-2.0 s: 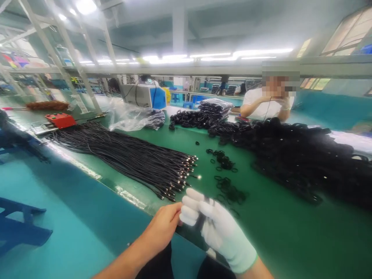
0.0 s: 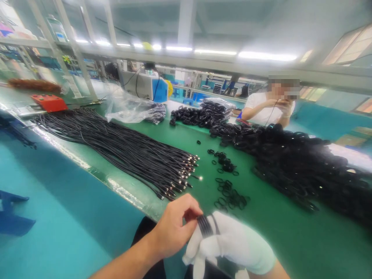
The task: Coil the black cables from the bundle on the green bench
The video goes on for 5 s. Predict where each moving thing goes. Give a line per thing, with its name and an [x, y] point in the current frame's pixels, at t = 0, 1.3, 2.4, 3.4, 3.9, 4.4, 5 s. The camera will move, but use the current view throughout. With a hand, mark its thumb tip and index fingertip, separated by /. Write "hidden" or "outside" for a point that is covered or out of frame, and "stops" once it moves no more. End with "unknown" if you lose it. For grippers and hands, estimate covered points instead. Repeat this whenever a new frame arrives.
black cable: [205, 227] [215, 220] [214, 214] [216, 210] [219, 209] [258, 191] [237, 197]
left hand: [199, 219]/[200, 217] [205, 208]/[222, 212] [205, 203]/[208, 202] [206, 201]/[211, 200] [209, 199]/[214, 199] [214, 203]/[217, 204] [222, 194]/[214, 201]
right hand: [203, 248]/[188, 259] [212, 235]/[200, 198] [207, 214]/[197, 212] [211, 213]/[204, 212] [213, 213]/[208, 215] [251, 187]/[244, 181] [235, 200]/[224, 193]

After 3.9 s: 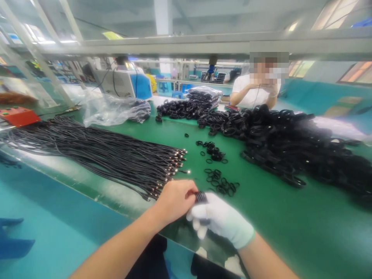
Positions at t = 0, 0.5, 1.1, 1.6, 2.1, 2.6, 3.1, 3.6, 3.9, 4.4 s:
black cable: [202, 203] [239, 178] [218, 189] [215, 182] [202, 192] [218, 189] [211, 188] [202, 183] [201, 183] [196, 188]
small black rubber band: hidden hidden [205, 192] [199, 199] [205, 205] hidden hidden hidden hidden hidden
left hand: [192, 194]/[198, 193] [201, 196]/[204, 196] [203, 188]/[197, 196] [192, 214]/[197, 211] [205, 214]/[205, 191] [197, 194]/[197, 200] [204, 184]/[218, 177] [201, 174]/[204, 170] [202, 187]/[197, 190] [188, 183]/[201, 181]
right hand: [193, 210]/[190, 212] [232, 175]/[226, 170] [214, 192]/[206, 186] [206, 196]/[204, 184] [196, 201]/[203, 169] [213, 212]/[205, 186] [208, 203]/[198, 193] [202, 187]/[195, 174] [200, 194]/[193, 178] [194, 204]/[187, 184]

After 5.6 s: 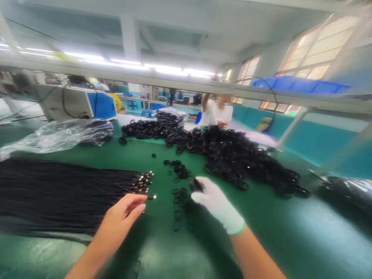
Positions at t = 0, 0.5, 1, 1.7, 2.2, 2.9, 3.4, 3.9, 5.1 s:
black cable: hidden hidden hidden hidden [45, 190] [159, 223] [175, 205] [183, 243] [169, 236]
left hand: [146, 204]/[148, 199] [146, 226]/[149, 222] [127, 236]/[132, 231] [61, 200]/[65, 199] [99, 183]/[110, 173] [162, 212]/[161, 220] [143, 206]/[141, 213] [165, 266]/outside [163, 228]/[158, 230]
right hand: [194, 195]/[195, 178] [229, 160]/[231, 157] [168, 199]/[173, 184] [161, 210]/[166, 198] [174, 192]/[170, 191] [153, 249]/[131, 269] [200, 183]/[192, 178] [195, 180]/[185, 176] [170, 221]/[154, 220]

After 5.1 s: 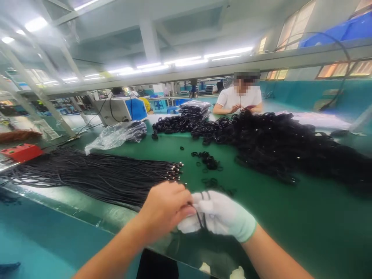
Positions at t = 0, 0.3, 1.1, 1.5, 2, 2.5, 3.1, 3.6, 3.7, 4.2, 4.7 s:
black cable: [201, 215] [202, 216] [196, 230] [205, 203] [190, 233] [196, 211] [194, 206] [189, 229] [190, 232] [188, 227] [187, 216]
left hand: [195, 209]/[191, 210] [189, 191]/[190, 199] [193, 213]/[190, 209] [177, 200]/[179, 205] [186, 225]/[178, 223] [175, 202]/[178, 212] [188, 216]/[182, 221] [187, 211]/[182, 212] [186, 210]/[181, 214] [180, 208]/[184, 209] [182, 216]/[184, 211]
right hand: [201, 202]/[186, 200] [206, 212]/[189, 209] [194, 224]/[176, 225] [203, 189]/[194, 185] [185, 224]/[174, 226] [193, 200]/[184, 192] [186, 201]/[181, 195] [180, 223]/[174, 222] [183, 222]/[176, 227] [183, 220]/[173, 227] [182, 231]/[176, 246]

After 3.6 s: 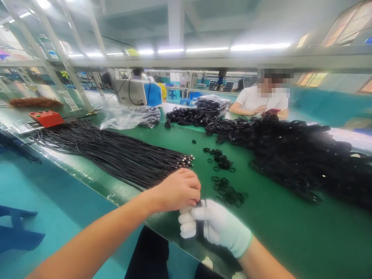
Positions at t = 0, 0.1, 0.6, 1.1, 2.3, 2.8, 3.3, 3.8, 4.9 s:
black cable: [200, 221] [202, 225] [200, 219] [201, 209] [205, 215] [204, 203] [203, 206] [206, 200] [234, 191]
left hand: [199, 203]/[193, 203] [198, 202]/[192, 204] [192, 198]/[196, 200] [193, 207]/[196, 203] [196, 202]/[208, 205] [195, 197]/[208, 194] [200, 198]/[201, 195] [204, 220]/[198, 221] [200, 184]/[201, 181]
right hand: [193, 213]/[186, 211] [196, 214]/[187, 216] [197, 211]/[184, 215] [197, 222]/[189, 235] [221, 221]/[208, 189] [197, 221]/[187, 203] [197, 210]/[188, 207] [200, 197]/[195, 199] [227, 190]/[220, 184]

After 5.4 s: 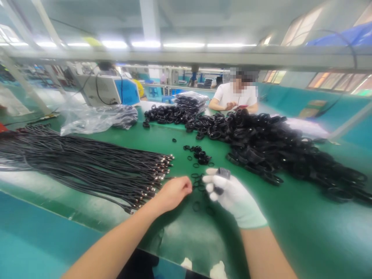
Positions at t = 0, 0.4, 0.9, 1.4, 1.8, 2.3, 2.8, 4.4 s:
black cable: [221, 180] [201, 188] [194, 196] [186, 199] [188, 196] [192, 197] [186, 200] [179, 200]
small black rubber band: hidden [188, 198] [183, 211] [185, 211] [183, 203] [184, 201] [186, 199] [179, 198]
left hand: [191, 192]/[191, 194] [187, 192]/[185, 199] [171, 218]/[174, 218] [182, 224]/[189, 194] [175, 206]/[181, 207] [179, 189]/[182, 182] [182, 192]/[191, 182] [172, 195]/[181, 180]
right hand: [211, 178]/[209, 172] [192, 190]/[190, 184] [186, 216]/[183, 202] [179, 218]/[186, 181] [183, 209]/[180, 188] [188, 215]/[179, 187] [191, 181]/[175, 195] [185, 195]/[169, 199]

